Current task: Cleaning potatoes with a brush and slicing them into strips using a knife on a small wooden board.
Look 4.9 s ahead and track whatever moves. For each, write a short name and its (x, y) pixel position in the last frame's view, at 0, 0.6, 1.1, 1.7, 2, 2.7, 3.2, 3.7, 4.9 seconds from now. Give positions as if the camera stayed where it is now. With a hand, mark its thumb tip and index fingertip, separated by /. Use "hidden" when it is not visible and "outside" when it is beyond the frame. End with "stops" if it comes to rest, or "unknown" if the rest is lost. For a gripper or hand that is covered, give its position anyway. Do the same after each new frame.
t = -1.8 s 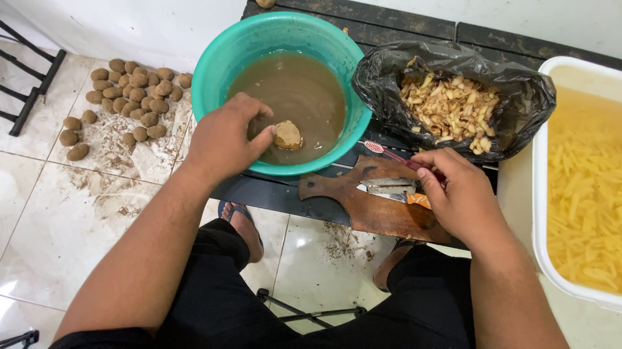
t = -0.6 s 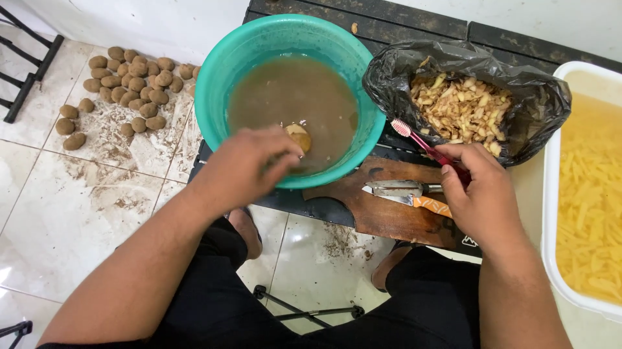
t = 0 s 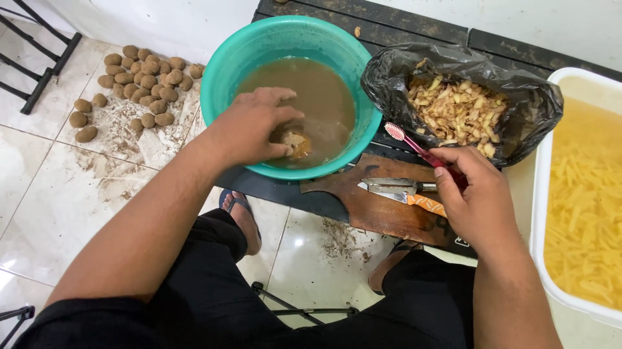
brown unpeeled potato: (295, 144) (309, 104) (308, 110) (290, 143) (283, 144) (284, 138) (253, 129) (234, 80) (224, 82)
pink-red toothbrush: (426, 155) (434, 152) (429, 155) (417, 157) (405, 150) (312, 86) (299, 118) hidden (294, 146)
left hand: (289, 154)/(301, 117) (289, 65)/(295, 42) (304, 105)/(306, 95) (305, 149)/(288, 144) (298, 155)/(281, 140) (293, 158)/(293, 144) (261, 143)/(258, 118) (249, 98)/(235, 58) (248, 95)/(229, 63)
right hand: (440, 170)/(431, 153) (453, 168)/(443, 152) (449, 173)/(437, 153) (436, 175)/(424, 155) (418, 169)/(415, 152) (329, 103)/(323, 104) (307, 119)/(304, 120) (305, 101)/(302, 101) (301, 144)/(300, 149)

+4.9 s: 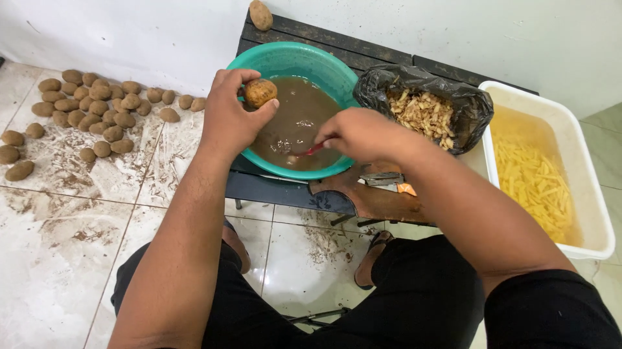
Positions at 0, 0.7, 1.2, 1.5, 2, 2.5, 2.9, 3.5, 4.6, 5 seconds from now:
brown unpeeled potato: (259, 93) (270, 104) (259, 90) (256, 91) (258, 95) (269, 105) (274, 119) (277, 137) (317, 137) (303, 131)
pink-red toothbrush: (319, 146) (356, 121) (292, 141) (297, 137) (306, 131) (315, 125) (325, 133) (355, 133) (363, 138) (364, 143)
left hand: (275, 105)/(256, 78) (289, 114)/(272, 89) (275, 91)/(263, 76) (273, 90)/(261, 76) (279, 90)/(265, 81) (284, 122)/(272, 87) (282, 137)/(277, 107) (283, 153)/(278, 128) (327, 153)/(320, 131) (303, 147)/(308, 114)
right hand: (327, 143)/(322, 149) (364, 125)/(363, 126) (301, 143)/(302, 144) (327, 123)/(295, 99) (320, 122)/(314, 124) (325, 130)/(320, 130) (338, 139)/(337, 141) (363, 136)/(359, 137) (370, 137)/(374, 150) (375, 150)/(368, 148)

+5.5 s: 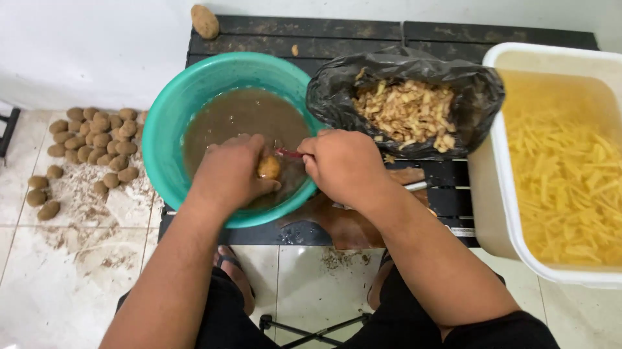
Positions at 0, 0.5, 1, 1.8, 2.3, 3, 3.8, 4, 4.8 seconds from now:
brown unpeeled potato: (268, 168) (232, 149) (218, 151) (226, 152) (228, 153) (224, 152) (229, 157) (231, 159) (227, 153)
pink-red toothbrush: (299, 156) (295, 135) (278, 154) (265, 173) (273, 160) (273, 168) (272, 168) (268, 172) (265, 175)
left hand: (273, 187)/(261, 160) (239, 166)/(222, 122) (242, 169)/(215, 118) (250, 174)/(226, 129) (254, 173)/(229, 132) (250, 169)/(223, 132) (256, 176)/(233, 136) (259, 177)/(236, 140) (253, 171)/(228, 131)
right hand: (307, 158)/(308, 162) (312, 145)/(301, 131) (302, 176)/(286, 150) (285, 195)/(272, 168) (294, 182)/(279, 158) (292, 192)/(280, 165) (293, 193)/(279, 166) (290, 195)/(276, 169) (288, 196)/(273, 173)

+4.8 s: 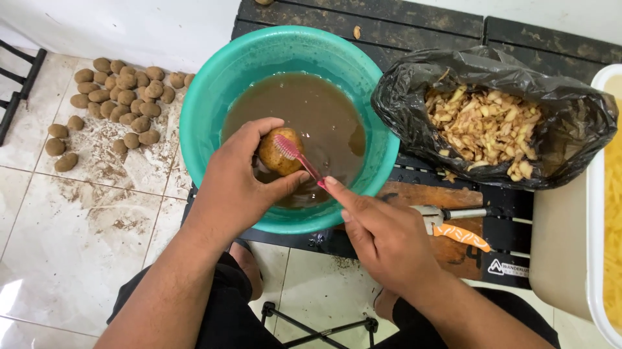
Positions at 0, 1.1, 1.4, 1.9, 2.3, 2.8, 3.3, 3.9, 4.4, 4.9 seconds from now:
brown unpeeled potato: (280, 150) (286, 149) (279, 147) (276, 150) (265, 138) (263, 141) (269, 144) (274, 151) (275, 155) (275, 148)
pink-red toothbrush: (322, 183) (335, 166) (321, 181) (319, 187) (363, 169) (341, 154) (328, 173) (319, 182) (326, 171) (322, 172)
left hand: (307, 176)/(284, 124) (311, 176)/(283, 131) (310, 168)/(279, 129) (308, 173)/(283, 132) (279, 161)/(271, 112) (290, 157)/(262, 119) (294, 165)/(271, 129) (301, 174)/(278, 133) (298, 180)/(278, 143) (287, 171)/(276, 118)
right hand: (345, 213)/(330, 183) (357, 201)/(345, 167) (343, 214)/(330, 179) (340, 219)/(327, 185) (370, 178)/(368, 171) (366, 173)/(356, 158) (355, 204)/(341, 175) (346, 214)/(330, 187) (349, 203)/(337, 176) (347, 204)/(336, 177)

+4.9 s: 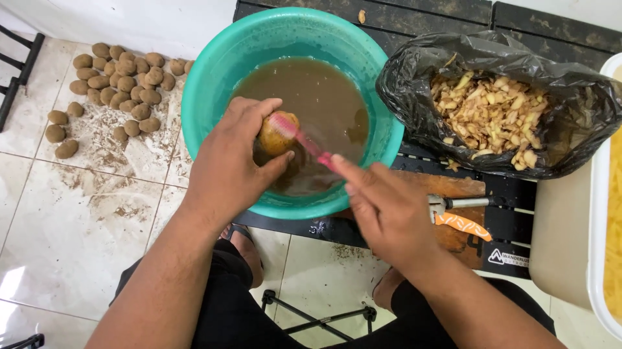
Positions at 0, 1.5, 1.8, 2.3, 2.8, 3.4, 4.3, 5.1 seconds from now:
pink-red toothbrush: (325, 158) (317, 172) (321, 167) (359, 154) (329, 185) (335, 154) (327, 163) (319, 174)
left hand: (289, 157)/(279, 103) (291, 161)/(288, 124) (295, 161)/(289, 126) (294, 161)/(283, 128) (288, 155)/(273, 116) (296, 166)/(283, 121) (291, 164)/(288, 122) (299, 167)/(283, 112)
right hand: (349, 190)/(339, 163) (345, 204)/(328, 174) (349, 199)/(334, 169) (375, 173)/(368, 158) (346, 204)/(334, 188) (359, 183)/(351, 159) (355, 196)/(343, 171) (349, 204)/(334, 179)

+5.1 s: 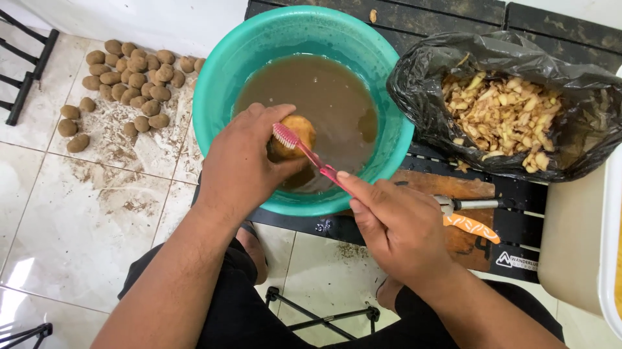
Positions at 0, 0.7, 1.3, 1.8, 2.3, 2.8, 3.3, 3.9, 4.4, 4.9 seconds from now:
brown unpeeled potato: (293, 138) (288, 141) (286, 142) (289, 141) (285, 140) (286, 137) (279, 124) (279, 125) (287, 132) (284, 130)
pink-red toothbrush: (328, 171) (338, 165) (333, 169) (337, 163) (337, 164) (327, 170) (350, 168) (334, 151) (331, 154) (337, 152)
left hand: (308, 164)/(293, 109) (318, 157)/(292, 128) (316, 156)/(289, 133) (315, 156)/(286, 138) (318, 152)/(277, 150) (318, 148)/(283, 146) (302, 144)/(277, 105) (304, 134)/(281, 116) (310, 145)/(288, 119) (310, 141)/(291, 118)
right hand: (357, 201)/(343, 176) (361, 202)/(349, 175) (356, 203)/(347, 174) (361, 196)/(354, 167) (358, 199)/(351, 168) (351, 205)/(342, 175) (364, 185)/(352, 168) (367, 195)/(355, 162) (367, 196)/(352, 163) (373, 195)/(359, 162)

